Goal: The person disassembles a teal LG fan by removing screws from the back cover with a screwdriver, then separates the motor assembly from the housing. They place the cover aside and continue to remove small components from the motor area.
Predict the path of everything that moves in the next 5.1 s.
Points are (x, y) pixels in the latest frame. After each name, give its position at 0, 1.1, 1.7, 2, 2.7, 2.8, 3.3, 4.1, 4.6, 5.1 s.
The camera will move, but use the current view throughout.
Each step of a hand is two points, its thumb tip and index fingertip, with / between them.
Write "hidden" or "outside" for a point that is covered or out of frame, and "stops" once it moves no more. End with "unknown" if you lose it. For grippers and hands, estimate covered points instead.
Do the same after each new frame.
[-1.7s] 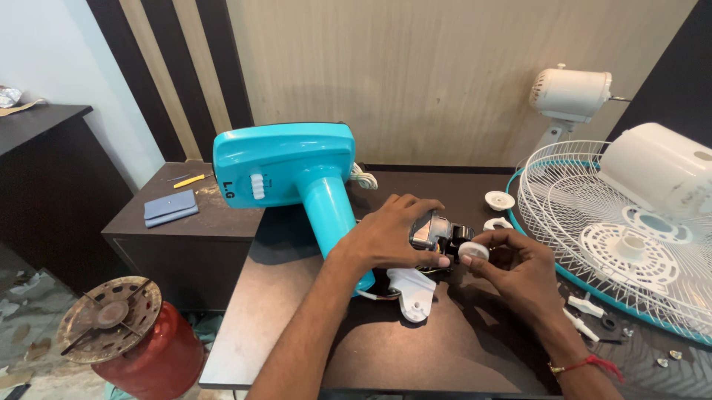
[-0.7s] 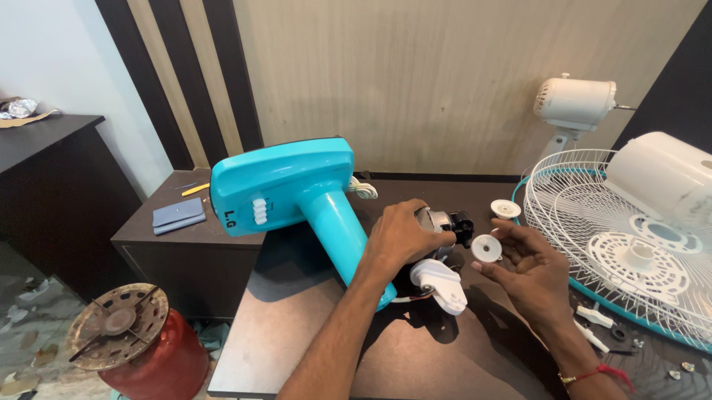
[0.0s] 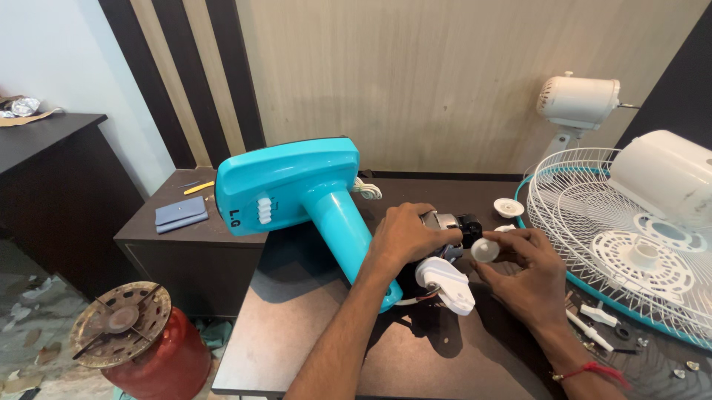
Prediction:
right hand: (476, 265)/(487, 232) (468, 264)/(486, 238) (469, 260)/(483, 236) (468, 262)/(480, 233) (470, 265)/(482, 236) (470, 265)/(481, 236) (474, 268)/(483, 232) (493, 260)/(514, 242) (696, 375)/(693, 352) (674, 383)/(686, 375)

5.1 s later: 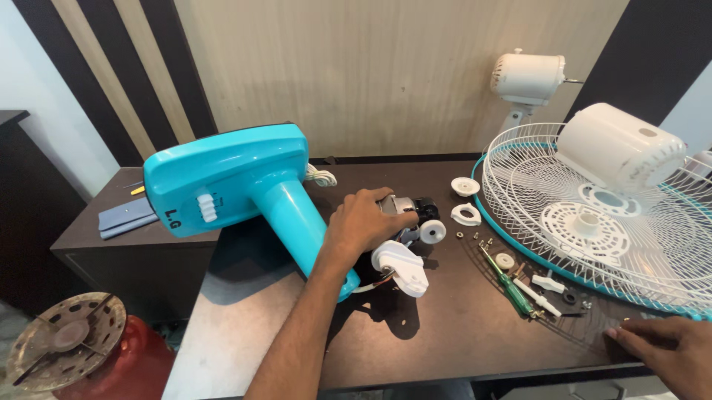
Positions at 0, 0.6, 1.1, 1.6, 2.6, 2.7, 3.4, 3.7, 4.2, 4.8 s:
small metal screw: (611, 331) (514, 299) (434, 251) (429, 234) stops
left hand: (414, 220)/(392, 198) (416, 220)/(392, 197) (416, 220)/(393, 198) (415, 217)/(393, 201) (414, 220)/(395, 206) (416, 220)/(395, 204) (415, 223)/(395, 189) (413, 228)/(419, 198) (423, 253)/(398, 211) (420, 251)/(397, 208)
right hand: (618, 334)/(627, 326) (528, 305)/(533, 297) (447, 255)/(447, 241) (447, 241)/(443, 227) (445, 237)/(473, 215) (444, 236)/(473, 214) (442, 239)/(466, 201) (442, 241)/(466, 202) (438, 245)/(463, 206) (437, 242)/(458, 209)

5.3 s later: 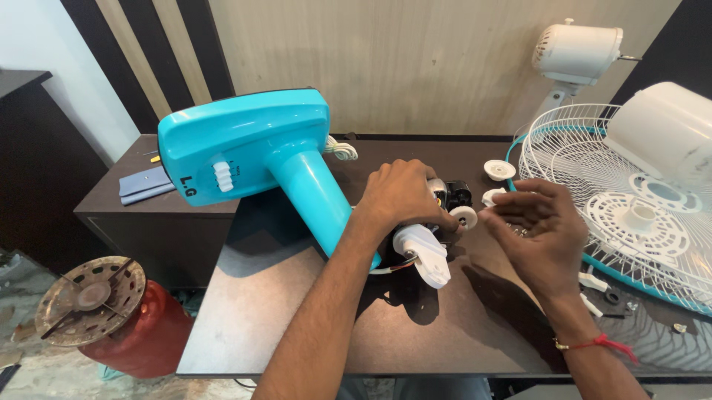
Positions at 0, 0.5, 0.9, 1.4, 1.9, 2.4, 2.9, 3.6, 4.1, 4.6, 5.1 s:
green-handled screwdriver: hidden (548, 280) (542, 271) (528, 269) (504, 266) (502, 265) (499, 265) (499, 263) (498, 265) (498, 264) (501, 257)
right hand: (485, 214)/(518, 183) (569, 270)/(579, 260) (547, 290)/(560, 276) (521, 278)/(527, 270) (493, 261)/(499, 255) (487, 264)/(494, 259) (482, 267)/(487, 260) (487, 263)/(494, 256) (482, 262)/(495, 255) (486, 264)/(494, 251) (493, 257)/(498, 242)

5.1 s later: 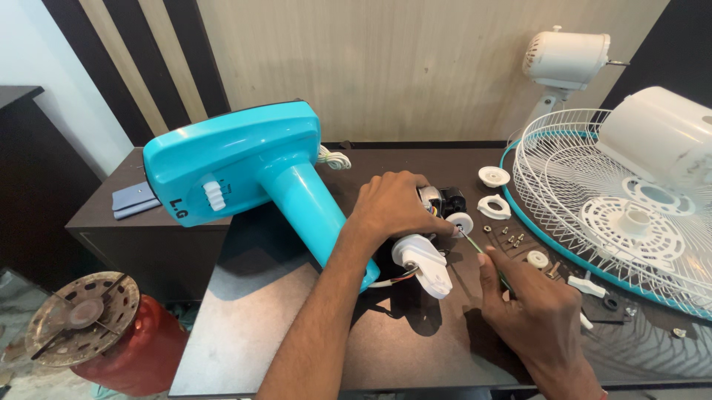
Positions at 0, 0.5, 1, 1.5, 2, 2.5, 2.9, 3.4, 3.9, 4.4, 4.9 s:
teal fan base with neck: (254, 179) (254, 179) (254, 179) (254, 179) (254, 179) (254, 179) (254, 179) (249, 185) (245, 192) stops
green-handled screwdriver: (491, 264) (489, 267) (494, 266) (482, 276) (491, 270) (491, 268) (491, 270) (492, 265) (493, 260) (486, 262) (492, 259)
right hand: (483, 265)/(488, 249) (478, 269)/(483, 251) (484, 266)/(500, 260) (467, 276)/(480, 266) (478, 265)/(489, 263) (474, 269)/(483, 265) (479, 267)/(490, 269) (480, 261)/(489, 261) (479, 256)/(491, 255) (481, 265)/(485, 256) (479, 258)/(488, 247)

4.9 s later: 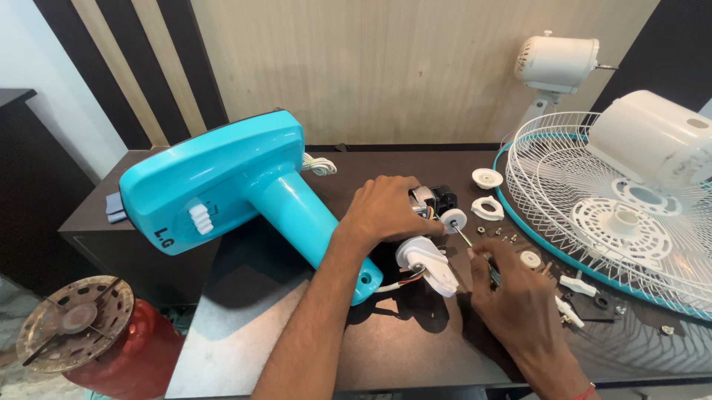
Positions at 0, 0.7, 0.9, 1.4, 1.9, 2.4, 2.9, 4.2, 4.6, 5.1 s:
green-handled screwdriver: (484, 260) (482, 257) (483, 264) (485, 260) (479, 259) (481, 256) (479, 253) (485, 249) (476, 246) (484, 257)
right hand: (472, 259)/(481, 249) (472, 253)/(478, 241) (473, 257)/(481, 239) (474, 257)/(479, 247) (467, 259)/(473, 246) (476, 246)/(477, 239) (472, 254)/(471, 240) (486, 247)/(486, 241) (475, 264)/(465, 244) (472, 248)/(480, 240)

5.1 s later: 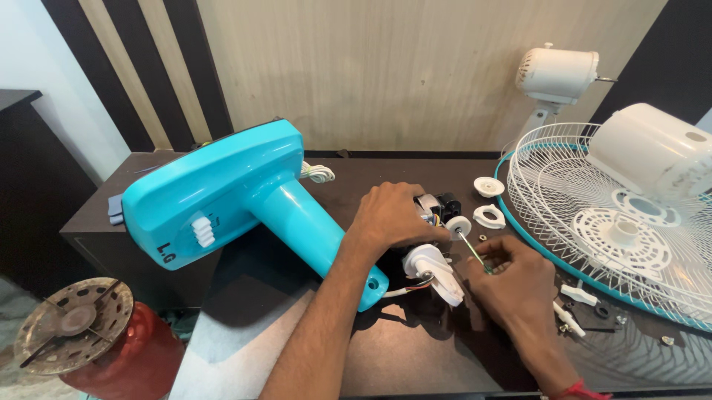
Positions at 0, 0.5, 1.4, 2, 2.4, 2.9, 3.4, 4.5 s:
green-handled screwdriver: (485, 266) (478, 254) (476, 253) (484, 263) (474, 253) (475, 255) (475, 254) (482, 263)
right hand: (474, 257)/(482, 248) (467, 257)/(474, 256) (474, 266)/(476, 256) (474, 258)/(484, 245) (466, 263)/(469, 253) (467, 257)/(476, 248) (476, 269)/(468, 254) (469, 257)/(472, 247)

